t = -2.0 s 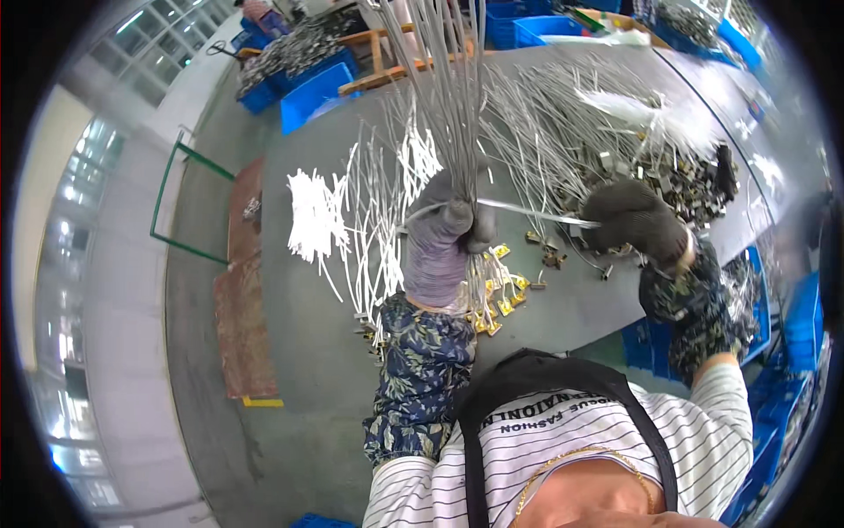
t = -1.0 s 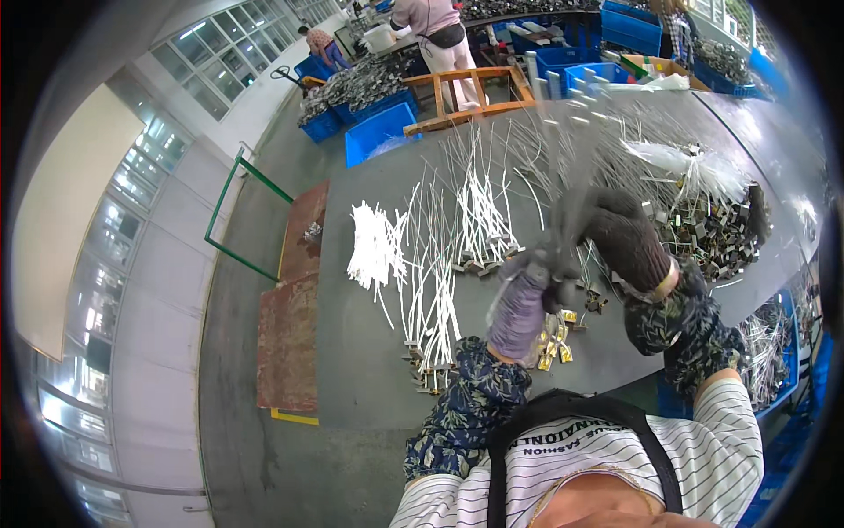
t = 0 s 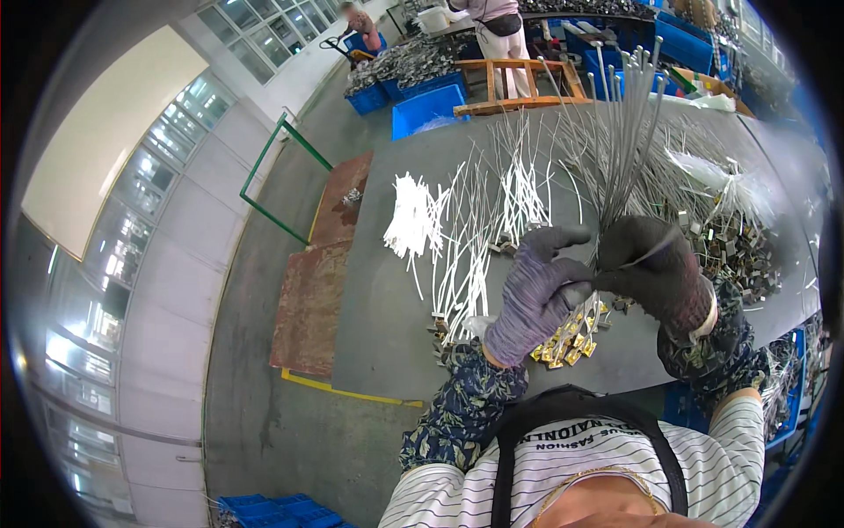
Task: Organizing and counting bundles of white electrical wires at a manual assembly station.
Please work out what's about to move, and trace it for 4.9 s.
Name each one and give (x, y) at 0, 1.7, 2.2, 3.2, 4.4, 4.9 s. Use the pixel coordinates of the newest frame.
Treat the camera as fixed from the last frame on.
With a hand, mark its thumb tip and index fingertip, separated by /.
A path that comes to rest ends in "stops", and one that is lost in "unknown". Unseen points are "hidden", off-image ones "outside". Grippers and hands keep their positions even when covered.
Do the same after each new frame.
wire bundle with brass terminals: (607, 235) (597, 230) (587, 229) (598, 243) (438, 251) (301, 291)
white plastic tie strip: (600, 271) (570, 220) (594, 270) (612, 255) hidden hidden
left hand: (594, 293)/(585, 270) (576, 256)/(559, 250) (587, 291)/(574, 275) (609, 234)/(584, 176) (346, 174)/(373, 180) (276, 253)/(270, 254)
right hand: (603, 285)/(611, 266) (604, 274)/(605, 254) (595, 275)/(596, 258) (654, 227)/(649, 166) (621, 132)/(602, 112) (583, 280)/(581, 281)

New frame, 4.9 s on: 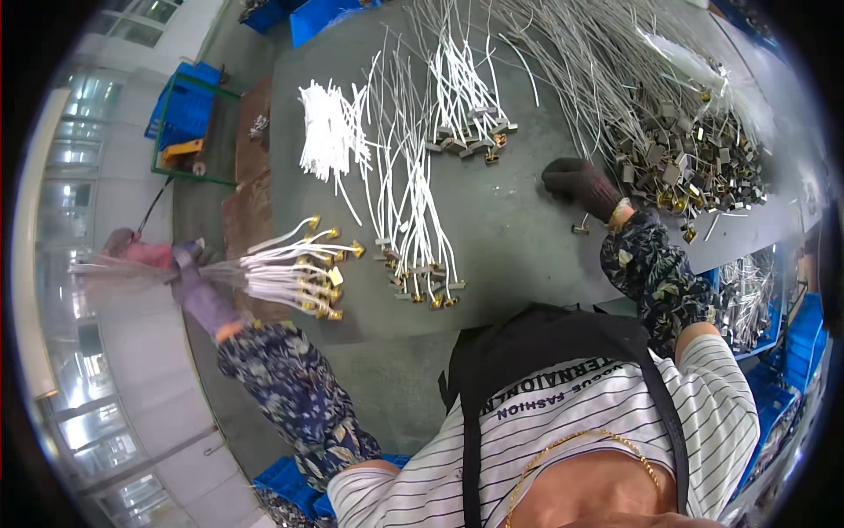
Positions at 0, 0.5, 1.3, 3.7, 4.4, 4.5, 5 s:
wire bundle with brass terminals: (460, 82) (443, 75) (501, 102) (544, 119) (509, 92) (509, 85) (616, 108)
left hand: (177, 253)/(174, 254) (442, 204)/(409, 177) (499, 174)/(481, 183) (613, 96)/(606, 79) (570, 105)/(571, 101) (568, 92)/(572, 94) (619, 94)/(629, 98)
right hand: (552, 177)/(548, 178) (451, 83)/(481, 78) (504, 158)/(502, 152) unknown

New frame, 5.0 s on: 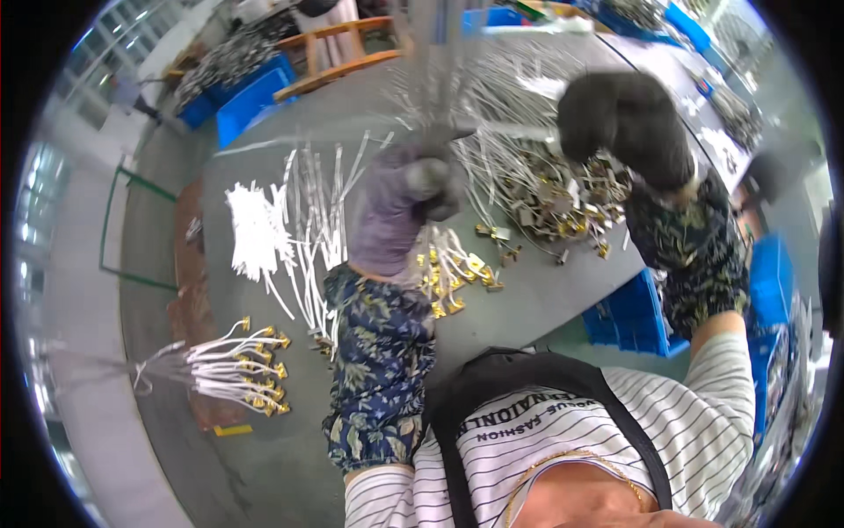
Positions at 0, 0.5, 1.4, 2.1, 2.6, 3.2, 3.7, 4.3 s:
wire bundle with brass terminals: (435, 165) (428, 154) (436, 162) (417, 174) (435, 178) (441, 177) (434, 183) (435, 182)
white plastic tie strip: (494, 129) (411, 232) (400, 193) (426, 195) (426, 197) (410, 164) (428, 164) hidden
left hand: (433, 152)/(468, 150) (411, 147)/(440, 135) (407, 155)/(426, 158) (439, 230)/(425, 224) (417, 197)/(403, 171) (384, 174)/(383, 163) (433, 199)/(408, 183) (427, 166)/(425, 144)
right hand: (600, 138)/(605, 141) (512, 375)/(468, 357) (448, 243)/(448, 222) (433, 211)/(426, 186) (465, 193)/(444, 176) (438, 205)/(438, 186) (460, 146)/(445, 126) (455, 131)/(430, 129)

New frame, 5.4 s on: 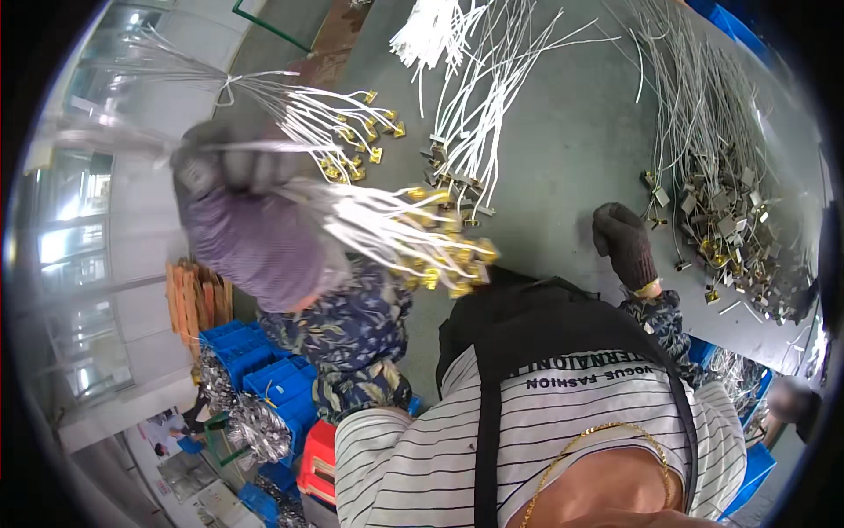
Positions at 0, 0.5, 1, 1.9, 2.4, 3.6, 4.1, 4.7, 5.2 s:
wire bundle with brass terminals: (270, 187) (272, 155) stops
wire bundle with brass terminals: (481, 106) (481, 106) (525, 117) (608, 53) (633, 83) (711, 85) (712, 44) (663, 87) (657, 55)
left hand: (179, 173)/(216, 141) (286, 156)/(253, 164) (503, 149)/(473, 142) (636, 59)/(625, 24) (682, 105)/(672, 81) (721, 137)/(716, 64) unknown
right hand: (604, 217)/(600, 222) (587, 225)/(585, 228) (542, 147)/(557, 146) (596, 165)/(620, 106) (592, 146)/(614, 87) unknown

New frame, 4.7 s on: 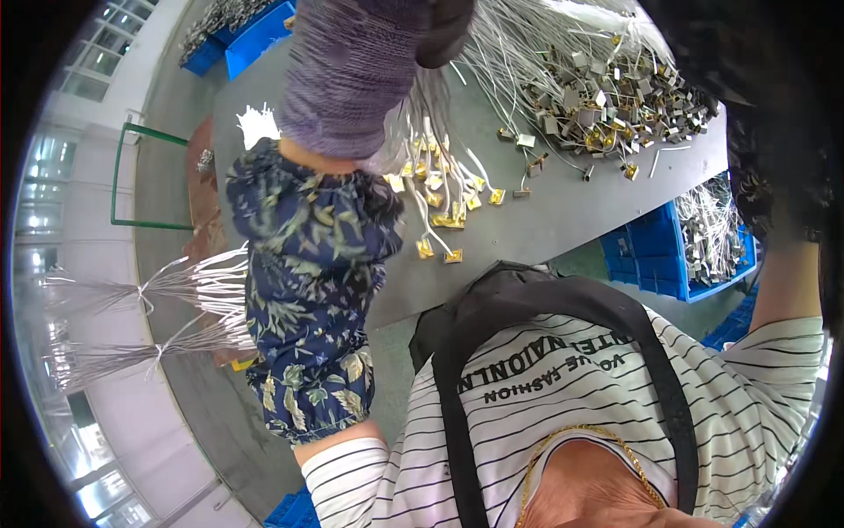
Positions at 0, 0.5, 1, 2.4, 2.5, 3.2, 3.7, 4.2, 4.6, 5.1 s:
wire bundle with brass terminals: (415, 59) (396, 37) (404, 79) (361, 87) (364, 83) (380, 63) (411, 43) (378, 60) (521, 47) (485, 46)
bunch of white plastic tie strips: (624, 28) (624, 28) (624, 28) (624, 28) (624, 28) (624, 28) (504, 19) (579, 36) stops
white plastic tie strip: hidden hidden hidden hidden hidden hidden outside outside outside (455, 87)
left hand: outside outside (449, 59)/(447, 62) (365, 75)/(376, 96) (370, 77)/(384, 96) (391, 87)/(402, 51) (451, 70)/(441, 58) (384, 65)/(416, 54) (509, 59)/(531, 53) (493, 40)/(507, 39)
right hand: outside outside (706, 29)/outside (471, 182)/(468, 173) (472, 183)/(468, 174) (574, 45)/(568, 36) outside outside/(670, 5) outside (564, 86)/(549, 73)

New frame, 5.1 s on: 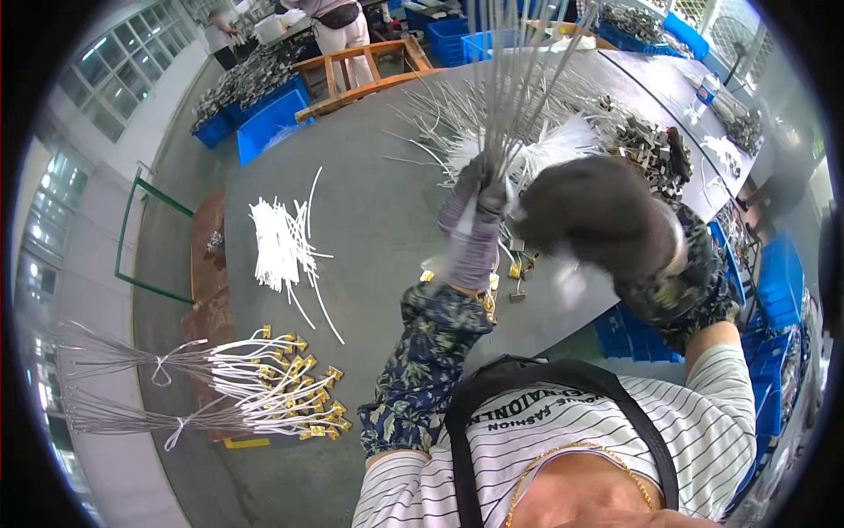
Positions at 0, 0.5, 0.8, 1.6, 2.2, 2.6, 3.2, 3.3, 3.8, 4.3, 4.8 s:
wire bundle with brass terminals: (491, 178) (512, 208) (530, 208) (486, 174) (480, 178) (460, 169) (469, 191) (476, 184) (474, 186) (481, 186) (515, 188)
white plastic tie strip: (468, 224) (461, 229) (464, 217) (466, 203) (500, 185) (479, 187) (443, 190) (479, 188) (475, 195) (466, 177) (511, 184)
left hand: (498, 175)/(509, 168) (488, 204)/(506, 209) (512, 214)/(532, 212) (459, 172)/(469, 169) (478, 225)/(463, 209) (437, 207)/(398, 175) (392, 163)/(423, 189) (377, 151)/(411, 168) (459, 226)/(442, 206) (457, 181)/(459, 161) (397, 181)/(405, 177)
right hand: (558, 229)/(547, 220) (498, 165)/(482, 149) (491, 203)/(469, 198) (499, 208)/(485, 198) (482, 211)/(486, 188) (439, 150)/(459, 149) (486, 240)/(469, 231) (487, 218)/(472, 204) (475, 209)/(473, 192) (491, 173)/(465, 157) (509, 225)/(510, 214)

